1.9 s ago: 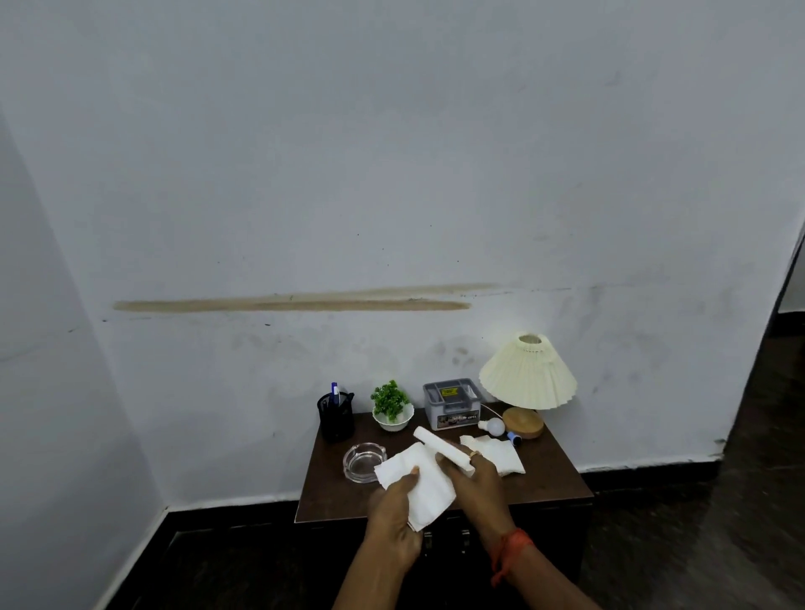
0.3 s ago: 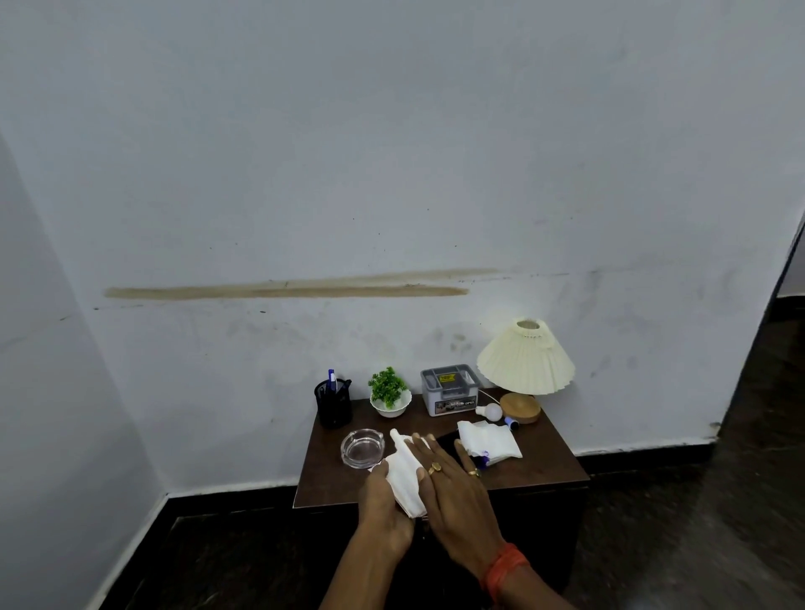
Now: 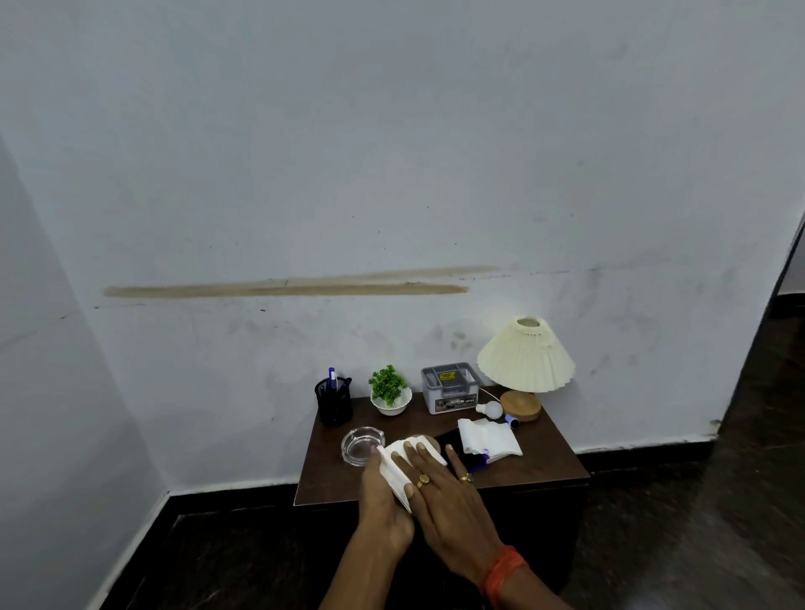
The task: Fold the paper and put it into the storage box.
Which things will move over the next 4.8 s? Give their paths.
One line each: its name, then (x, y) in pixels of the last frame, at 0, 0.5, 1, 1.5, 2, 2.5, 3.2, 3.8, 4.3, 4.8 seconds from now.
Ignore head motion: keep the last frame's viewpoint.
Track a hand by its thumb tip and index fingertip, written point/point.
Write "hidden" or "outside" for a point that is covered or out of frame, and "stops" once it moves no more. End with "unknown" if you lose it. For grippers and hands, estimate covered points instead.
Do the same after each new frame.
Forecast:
white paper napkin: (402, 465) (405, 461) (421, 466) (417, 464) (419, 462) (430, 438) (441, 368) (433, 355) (434, 364) (434, 366)
left hand: (392, 431)/(425, 444) (404, 454)/(417, 450) (413, 452)/(423, 440) (407, 449)/(423, 441) (406, 447)/(418, 437) (413, 430)/(420, 418) (403, 391)/(410, 384) (413, 337)/(425, 348) (409, 342)/(423, 358) (412, 342)/(428, 361)
right hand: (409, 483)/(395, 449) (409, 491)/(391, 455) (422, 459)/(424, 437) (421, 460)/(426, 442) (440, 464)/(431, 448) (439, 449)/(437, 441) (450, 364)/(454, 367) (440, 348)/(446, 346) (435, 352)/(437, 346) (436, 353)/(438, 345)

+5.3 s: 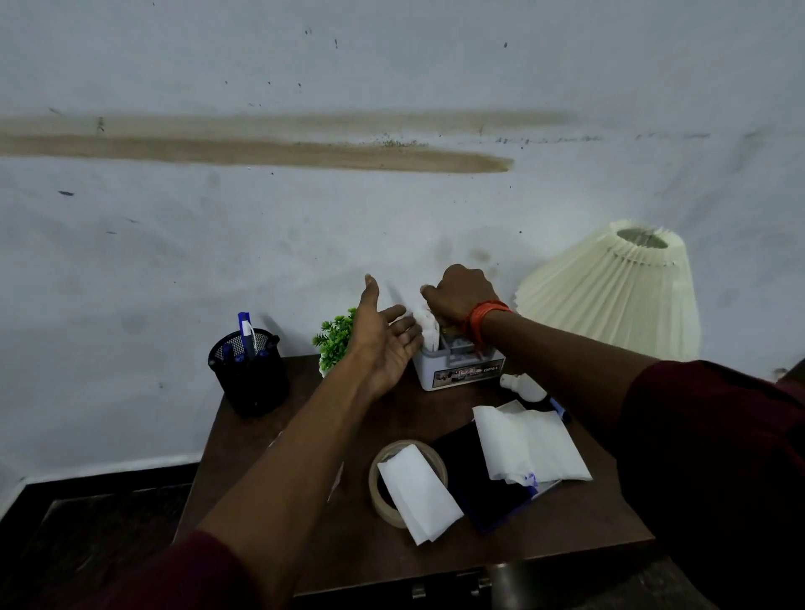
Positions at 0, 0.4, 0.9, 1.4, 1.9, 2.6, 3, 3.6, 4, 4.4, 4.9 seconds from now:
small folded white paper: (419, 493) (419, 493) (419, 493) (423, 494) (426, 484) (477, 396) (476, 333) (453, 292) (460, 299) (446, 300) (451, 307)
left hand: (379, 277)/(418, 309) (363, 315)/(399, 343) (341, 429)/(378, 444) (446, 507)/(428, 475) (474, 537)/(455, 492) (470, 406)/(511, 410) (455, 342)/(475, 337) (408, 330)/(429, 329) (399, 340)/(421, 337) (393, 344)/(417, 342) (394, 348)/(418, 344)
right hand: (428, 289)/(443, 303) (438, 323)/(436, 334) (462, 465)/(462, 461) (464, 536)/(454, 538) (453, 512)/(436, 504) (482, 406)/(482, 404) (493, 329)/(486, 312) (464, 266)/(457, 259) (470, 277)/(457, 272) (452, 275)/(439, 272) (456, 277)/(440, 271)

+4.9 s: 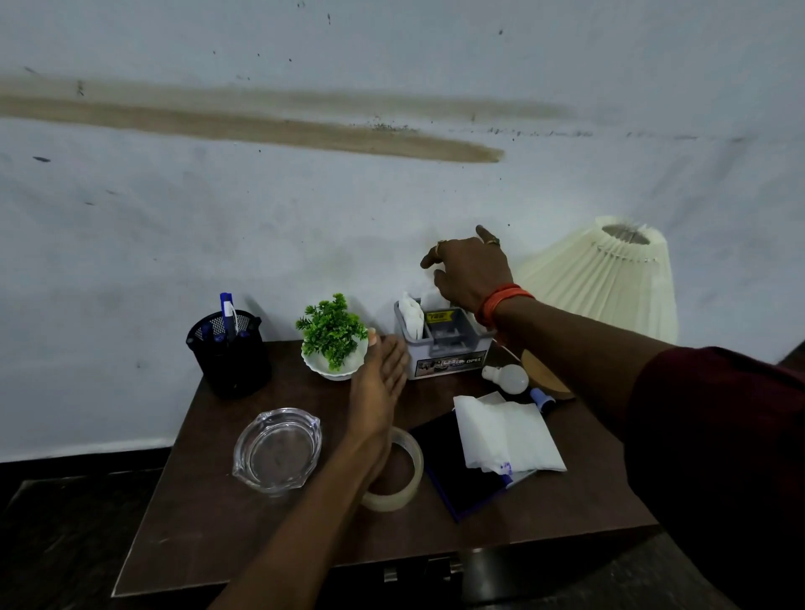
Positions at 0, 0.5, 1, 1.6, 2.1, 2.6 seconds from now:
left hand: (376, 334)/(401, 333) (406, 359)/(429, 364) (466, 401)/(481, 417) (472, 455)/(491, 464) (465, 472)/(490, 477) (464, 480)/(512, 493)
right hand: (442, 268)/(427, 261) (475, 327)/(455, 312) (577, 452)/(570, 448) (546, 455)/(554, 462) (538, 459)/(549, 457) (547, 438)/(554, 436)

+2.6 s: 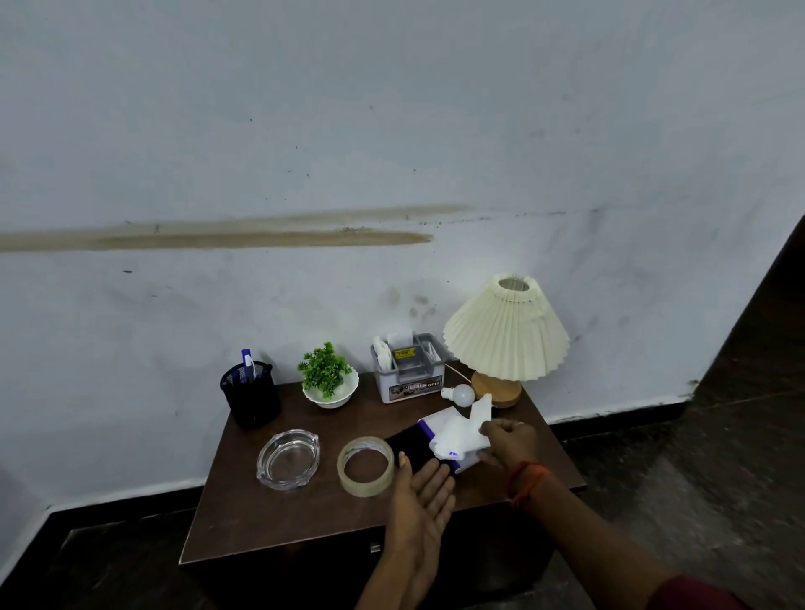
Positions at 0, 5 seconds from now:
ink-stained white paper napkin: (462, 431) (455, 529)
left hand: (411, 455)/(447, 465) (377, 537)/(386, 507)
right hand: (478, 430)/(481, 428) (485, 535)/(489, 516)

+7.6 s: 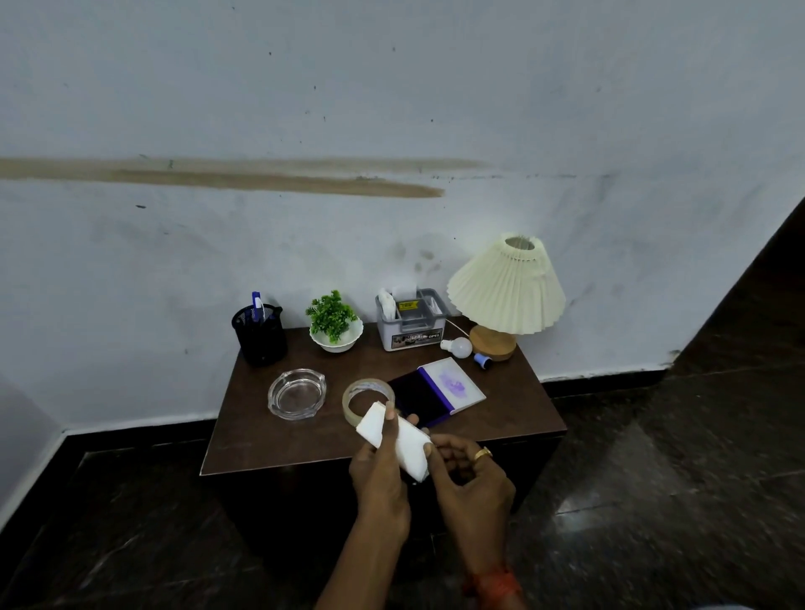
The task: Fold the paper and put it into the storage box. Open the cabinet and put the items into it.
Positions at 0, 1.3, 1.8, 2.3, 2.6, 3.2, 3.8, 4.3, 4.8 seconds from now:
ink-stained white paper napkin: (396, 440) (411, 361) (414, 287) (407, 297) (406, 299) (404, 304) (412, 305) stops
left hand: (399, 410)/(408, 418) (400, 374)/(391, 361) (388, 375)/(388, 369) (372, 382)/(375, 377) (368, 385)/(371, 381) (364, 388)/(368, 381) (346, 393)/(352, 384) (318, 446)/(329, 434) (351, 515)/(350, 500)
right hand: (428, 453)/(432, 445) (413, 355)/(421, 336) (421, 280)/(403, 270) (415, 291)/(395, 282) (411, 289)/(394, 280) (408, 298)/(394, 282) (410, 314)/(394, 298) (417, 443)/(410, 426) (428, 519)/(426, 487)

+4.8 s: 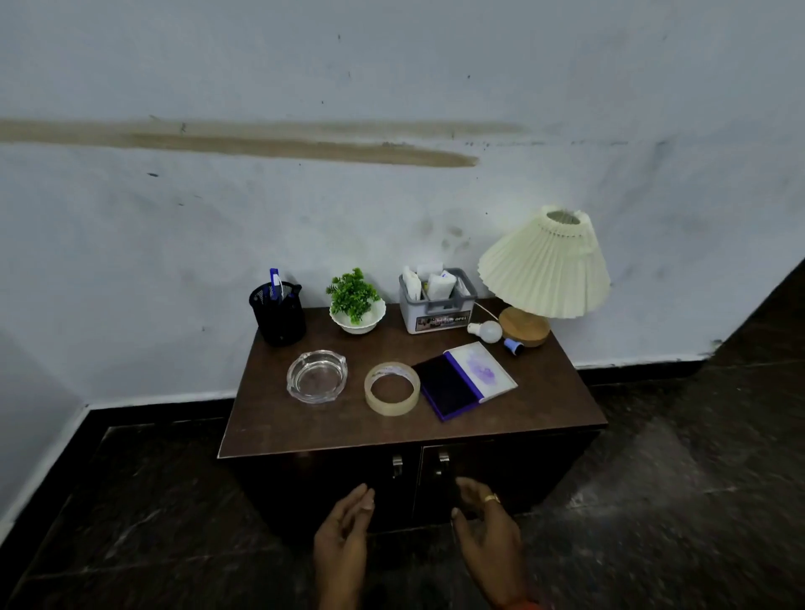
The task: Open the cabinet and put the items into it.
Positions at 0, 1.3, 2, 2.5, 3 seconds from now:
dark brown cabinet door: (333, 488) (339, 500) (325, 549) (316, 576) hidden
dark brown cabinet door: (509, 472) (509, 482) (519, 523) (548, 550) hidden
left hand: (375, 508)/(374, 492) (419, 519)/(394, 492) (408, 600)/(384, 558) outside/(364, 599) unknown
right hand: (457, 515)/(456, 482) (434, 526)/(450, 490) (477, 591)/(474, 554) outside/(527, 603) unknown

